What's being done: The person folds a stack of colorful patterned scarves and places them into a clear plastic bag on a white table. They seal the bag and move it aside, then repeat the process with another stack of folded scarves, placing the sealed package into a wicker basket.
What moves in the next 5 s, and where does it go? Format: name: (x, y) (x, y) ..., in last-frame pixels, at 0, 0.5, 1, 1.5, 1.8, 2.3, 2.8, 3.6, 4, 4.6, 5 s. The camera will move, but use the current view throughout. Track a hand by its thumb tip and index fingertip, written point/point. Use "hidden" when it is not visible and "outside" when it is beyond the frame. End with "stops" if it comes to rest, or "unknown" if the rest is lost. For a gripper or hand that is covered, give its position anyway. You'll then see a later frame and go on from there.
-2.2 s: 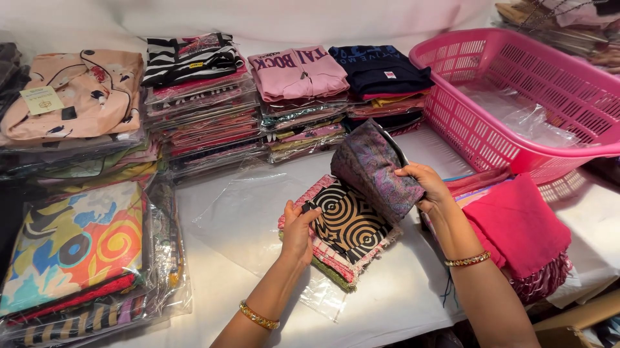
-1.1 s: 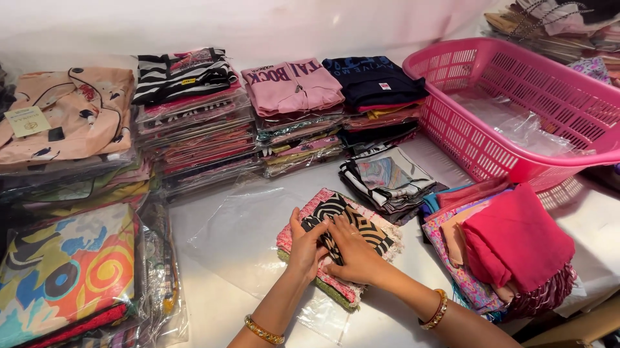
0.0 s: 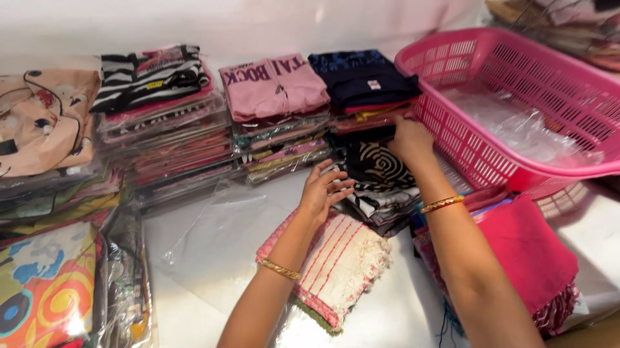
folded pink-and-white and green scarves: (327, 263) (324, 248) (328, 241) (363, 238) (382, 240) (361, 254) (358, 275) (389, 243) (392, 245) (449, 234) (417, 242)
clear plastic bag: (237, 249) (237, 249) (237, 249) (254, 263) (252, 254) (247, 254) (256, 253) (265, 270) (267, 280) (260, 233) (263, 249)
left hand: (335, 170)/(332, 162) (299, 299)/(322, 275) (328, 263)/(324, 243) (325, 286)/(313, 264) (314, 271)/(311, 270) (298, 255)/(305, 261) (285, 249)/(292, 259) outside/(307, 298) (239, 292)/(255, 289) (325, 192)/(329, 189) (331, 265)/(323, 254)
right hand: (392, 141)/(392, 118) (341, 239)/(342, 202) (320, 278)/(310, 217) (370, 265)/(360, 224) (395, 276)/(393, 230) (384, 293)/(374, 250) (385, 304)/(358, 267) (414, 284)/(408, 242) (418, 286)/(417, 244) (462, 284)/(485, 243) (443, 286)/(445, 241)

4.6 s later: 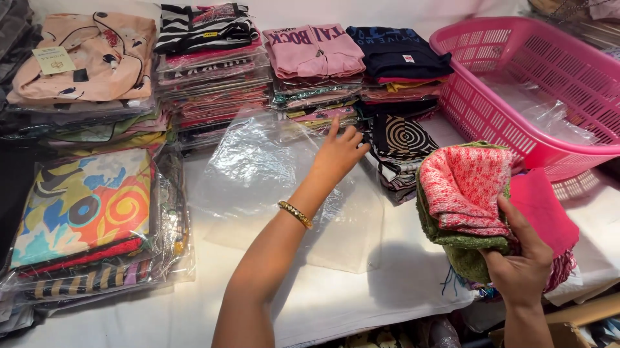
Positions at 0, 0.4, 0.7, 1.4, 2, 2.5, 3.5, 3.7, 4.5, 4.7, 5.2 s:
folded pink-and-white and green scarves: (465, 203) (430, 205) (401, 207) (358, 239) (374, 243) (347, 237) (317, 223) (324, 224) stops
clear plastic bag: (286, 189) (287, 204) (283, 211) (272, 215) (270, 212) (268, 211) (259, 204) (266, 204) (262, 199) stops
left hand: (352, 155)/(355, 154) (351, 223)/(344, 213) (343, 215)/(344, 215) (333, 222)/(336, 220) (322, 208)/(322, 206) (314, 197)/(316, 191) (324, 206)/(331, 198) (333, 218)/(336, 205) (359, 164)/(354, 152) (365, 153)/(358, 151) (373, 158)/(345, 160)
right hand: (477, 236)/(504, 199) (458, 240)/(466, 199) (436, 242)/(436, 201) (398, 267)/(380, 230) (425, 260)/(409, 225) (383, 259)/(365, 224) (342, 295)/(331, 238) (343, 299)/(329, 256) (390, 157)/(382, 139) (398, 149)/(389, 139) (409, 140)/(404, 128)

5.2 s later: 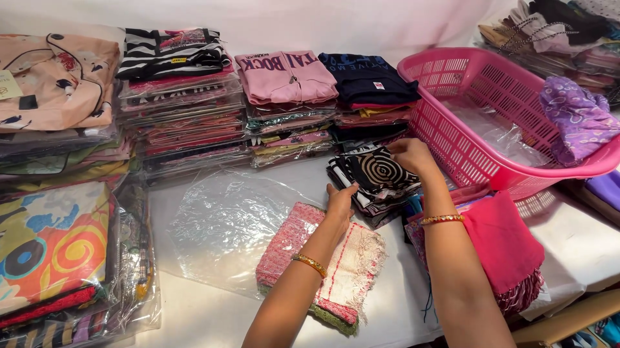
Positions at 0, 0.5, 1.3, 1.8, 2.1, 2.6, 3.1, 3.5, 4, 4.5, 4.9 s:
black scarf with tan spiral pattern: (382, 170) (368, 177) hidden hidden hidden hidden hidden (346, 260) (339, 248) (338, 245) (347, 243)
stack of black-and-white and purple scarves: (374, 186) (367, 188) (363, 166) (371, 218) (346, 254) (345, 252) (336, 247) (345, 247) (337, 255) (334, 252) (341, 250)
clear plastic bag: (247, 232) (247, 232) (248, 230) (249, 233) (253, 234) (243, 229) (246, 229) (245, 223) (252, 226) (252, 224) (258, 226)
left hand: (357, 184)/(328, 185) (361, 194)/(342, 189) (350, 225)/(348, 214) (312, 255)/(314, 251) (299, 250)/(311, 226) (310, 245)/(330, 214) (305, 247)/(324, 212) (306, 254)/(324, 219) (305, 251)/(321, 220) (309, 255)/(328, 217) (308, 259)/(321, 212)
right hand: (390, 165)/(384, 153) (382, 187)/(391, 176) (368, 185)/(370, 157) (389, 244)/(385, 208) (382, 283)/(355, 246) (362, 264)/(338, 231) (338, 266)/(326, 216) (333, 311)/(321, 272) (348, 242)/(329, 220) (332, 240)/(319, 218) (330, 277)/(318, 258)

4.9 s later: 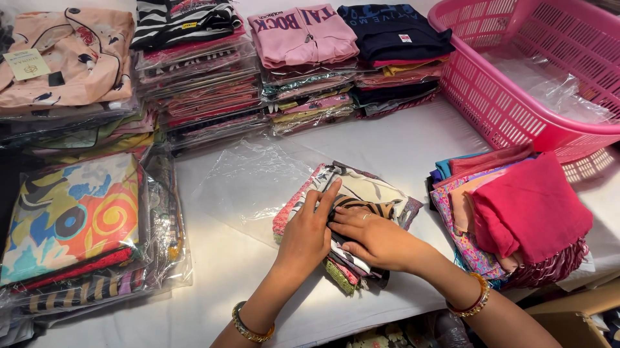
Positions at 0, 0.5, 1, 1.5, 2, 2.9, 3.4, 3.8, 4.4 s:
black scarf with tan spiral pattern: (362, 211) (359, 214) (349, 219) (353, 219) (356, 217) (353, 220) hidden hidden hidden
folded pink-and-white and green scarves: (324, 238) (324, 238) (324, 238) (324, 238) (316, 230) (320, 226) (316, 241) (300, 223) (298, 223)
stack of black-and-white and purple scarves: (356, 218) (355, 220) (345, 221) (350, 220) (350, 219) (346, 208) (343, 215) (324, 197) (335, 197)
clear plastic bag: (273, 195) (272, 195) (271, 197) (270, 194) (273, 191) (280, 185) (272, 188) (302, 172) (311, 190)
left hand: (324, 227)/(336, 181) (325, 233)/(345, 187) (356, 292)/(360, 247) (324, 293)/(336, 265) (346, 266)/(362, 249) (345, 268)/(360, 232) (348, 171)/(350, 169) (386, 208)/(384, 207) (322, 256)/(279, 233)
right hand: (347, 245)/(335, 227) (334, 254)/(334, 245) (358, 207)/(353, 183) (387, 294)/(360, 241) (382, 213)/(387, 172) (359, 260)/(362, 213) (359, 264)/(359, 225) (352, 249)/(364, 217) (345, 240)/(362, 202)

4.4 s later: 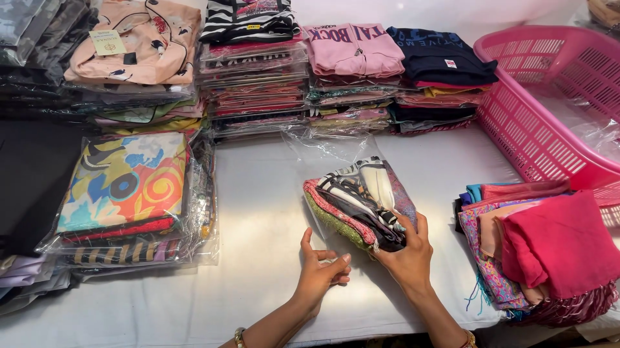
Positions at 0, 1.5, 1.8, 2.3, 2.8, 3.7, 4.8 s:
folded pink-and-white and green scarves: (339, 218) (302, 207) (305, 206) (308, 210) (304, 211) (301, 207) (311, 209)
stack of black-and-white and purple scarves: (366, 203) (339, 193) (342, 192) (344, 195) (340, 198) (343, 197) (349, 200)
clear plastic bag: (344, 193) (334, 204) (332, 209) (335, 202) (333, 205) (340, 211) (345, 206)
left hand: (346, 258)/(305, 230) (353, 282)/(336, 255) (374, 335)/(375, 323) (369, 276)/(371, 244) (359, 283)/(360, 240) (356, 228)/(365, 207) (377, 255)/(392, 241)
right hand: (370, 246)/(393, 211) (363, 238)/(351, 211) (375, 239)/(362, 211) (382, 239)/(364, 214) (366, 242)/(368, 206) (360, 236)/(359, 215) (334, 228)/(336, 183)

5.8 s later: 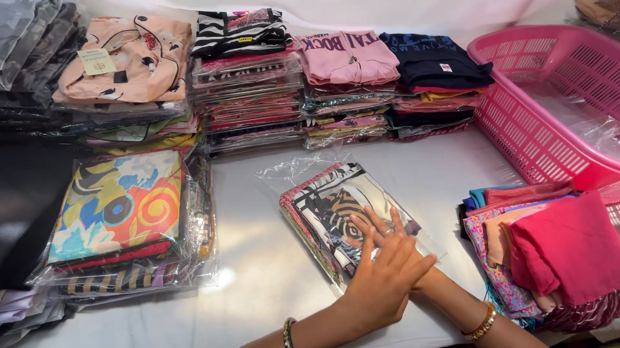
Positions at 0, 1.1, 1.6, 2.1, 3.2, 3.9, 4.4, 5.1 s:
black scarf with tan spiral pattern: (342, 215) (298, 185) (299, 197) (305, 208) (310, 206) (323, 217) stops
folded pink-and-white and green scarves: (310, 230) (269, 204) (270, 210) (276, 224) (284, 228) stops
stack of black-and-white and purple scarves: (353, 217) (304, 189) (307, 196) (316, 209) (322, 210) stops
clear plastic bag: (349, 220) (321, 213) (321, 213) (326, 231) (342, 241) (349, 244) (341, 245) (343, 245)
left hand: (405, 293)/(427, 260) (405, 347)/(421, 318) (360, 235)/(371, 204) (373, 271)/(380, 249) (394, 270)/(392, 232) (345, 204)/(336, 160) (339, 221)/(331, 187) (317, 292)/(325, 275)
right hand: (361, 266)/(347, 232) (323, 219)/(287, 213) (318, 225)/(293, 211) (341, 236)/(300, 230) (335, 259)/(321, 226) (419, 233)/(410, 212) (342, 222)/(334, 188) (395, 259)/(384, 253)

